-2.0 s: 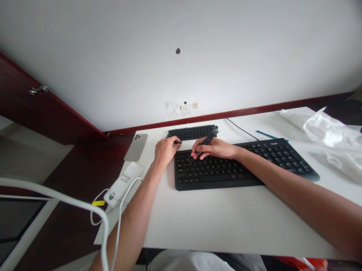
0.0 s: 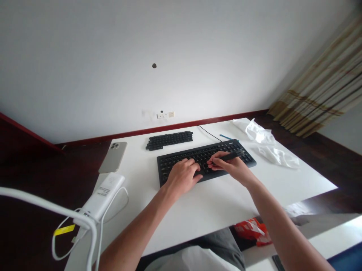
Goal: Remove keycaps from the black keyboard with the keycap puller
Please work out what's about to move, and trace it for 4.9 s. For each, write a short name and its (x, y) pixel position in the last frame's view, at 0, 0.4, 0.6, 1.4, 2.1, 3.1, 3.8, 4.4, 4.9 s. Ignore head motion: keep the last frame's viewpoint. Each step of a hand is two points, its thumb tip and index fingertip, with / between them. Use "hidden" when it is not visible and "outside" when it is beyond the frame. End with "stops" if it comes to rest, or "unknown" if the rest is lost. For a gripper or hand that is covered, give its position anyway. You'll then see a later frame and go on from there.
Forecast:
black keycap puller: (227, 157) (223, 161) (221, 161) (212, 156) (226, 177) (218, 157) (228, 185) (226, 169) (216, 158)
right hand: (212, 158)/(211, 161) (208, 166)/(209, 169) (207, 167)/(207, 169) (205, 163)/(204, 167) (209, 174)/(208, 174) (206, 165)/(205, 168) (210, 177)/(209, 177) (210, 169)/(209, 171) (205, 166)/(204, 167)

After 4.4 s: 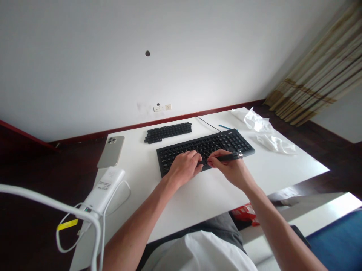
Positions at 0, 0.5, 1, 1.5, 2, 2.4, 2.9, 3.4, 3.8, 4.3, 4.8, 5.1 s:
black keycap puller: (227, 157) (216, 147) (227, 154) (229, 152) (229, 151) (227, 135) (228, 136) (231, 137) stops
right hand: (211, 159)/(210, 160) (206, 155)/(205, 157) (210, 155)/(210, 158) (210, 155)/(211, 157) (212, 152)/(213, 154) (222, 138)/(219, 136) (222, 137)/(219, 133) (204, 163)/(201, 161) stops

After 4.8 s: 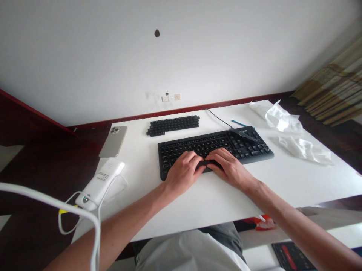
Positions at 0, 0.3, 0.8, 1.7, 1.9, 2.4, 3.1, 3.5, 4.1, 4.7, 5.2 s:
black spacebar keycap: (205, 163) (203, 164) (204, 163) (206, 164) (208, 165) (197, 169) (195, 167) (195, 167) (198, 166) (197, 165) (196, 163)
left hand: (203, 167)/(202, 163) (200, 168)/(200, 165) (199, 168)/(199, 166) (202, 168)/(203, 164) (201, 169)/(202, 164) (193, 179)/(190, 164) (189, 179)/(186, 161) stops
right hand: (208, 165)/(204, 161) (208, 164)/(203, 161) (208, 164)/(203, 160) (209, 164)/(203, 162) (208, 165)/(204, 163) (200, 170)/(195, 164) (198, 167)/(192, 165) (194, 168)/(192, 170) (195, 168)/(190, 168) (193, 166)/(189, 166) (193, 165)/(188, 166)

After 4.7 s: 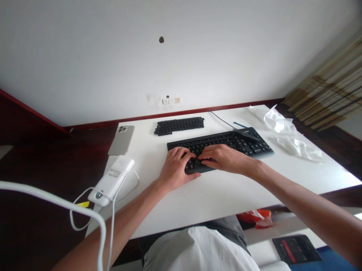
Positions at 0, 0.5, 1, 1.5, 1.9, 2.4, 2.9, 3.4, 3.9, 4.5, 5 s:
black keycap puller: (247, 136) (247, 136) (247, 136) (247, 136) (247, 136) (247, 136) (247, 136) (247, 136) (247, 136) (241, 132) (245, 134)
black spacebar keycap: (206, 162) (206, 160) (209, 167) (229, 153) (224, 166) (221, 133) (183, 133) (181, 133) (178, 132) (181, 131) (181, 131)
left hand: (199, 174)/(195, 158) (198, 174)/(195, 158) (198, 174)/(196, 159) (198, 174)/(198, 167) stops
right hand: (202, 162)/(198, 163) (203, 161)/(198, 162) (207, 169)/(200, 169) (226, 154)/(220, 152) (222, 169)/(214, 163) (221, 135)/(210, 130) (185, 133)/(176, 131) (182, 133)/(178, 135) (181, 133)/(178, 134) (233, 133)/(231, 129) (254, 138)/(249, 132)

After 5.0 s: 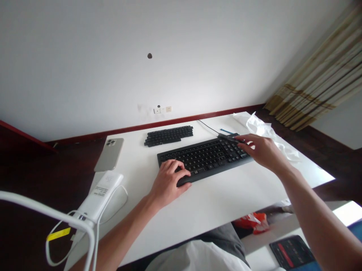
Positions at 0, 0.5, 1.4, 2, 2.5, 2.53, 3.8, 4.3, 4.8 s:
black keycap puller: (231, 140) (225, 152) (220, 160) (235, 155) (243, 155) (243, 155) (238, 160) (245, 154) (235, 150)
left hand: (189, 182)/(190, 176) (189, 182)/(190, 176) (189, 182)/(190, 176) (188, 181)/(190, 177) (185, 178)/(188, 174) (184, 177)/(187, 174) (214, 166)/(212, 162) (210, 168)/(208, 161) (208, 166)/(207, 163)
right hand: (238, 144)/(234, 138) (219, 159)/(216, 152) (213, 168)/(209, 163) (225, 162)/(223, 157) (227, 159)/(230, 157) (228, 159)/(230, 157) (226, 164)/(224, 157) (232, 153)/(228, 154) (221, 150)/(224, 153)

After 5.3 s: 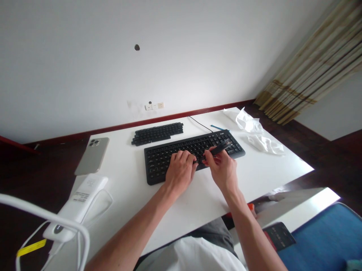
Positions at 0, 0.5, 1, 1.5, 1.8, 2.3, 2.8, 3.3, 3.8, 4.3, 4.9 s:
black keycap puller: (218, 149) (217, 152) (209, 144) (219, 161) (223, 169) (228, 132) (211, 121) (206, 125) (207, 125) stops
small black keycap: (201, 160) (201, 160) (201, 160) (198, 162) (196, 163) (192, 157) (181, 148) (179, 135) stops
left hand: (196, 165)/(196, 162) (197, 164)/(196, 162) (197, 164)/(197, 160) (198, 166)/(197, 161) (198, 166)/(197, 161) (193, 159)/(193, 155) (179, 150)/(178, 147) (176, 137)/(175, 135) stops
right hand: (205, 151)/(208, 153) (204, 152)/(206, 156) (201, 148)/(203, 155) (204, 159)/(205, 162) (206, 163)/(206, 162) (213, 133)/(213, 138) (200, 123)/(200, 127) (197, 129)/(197, 133) stops

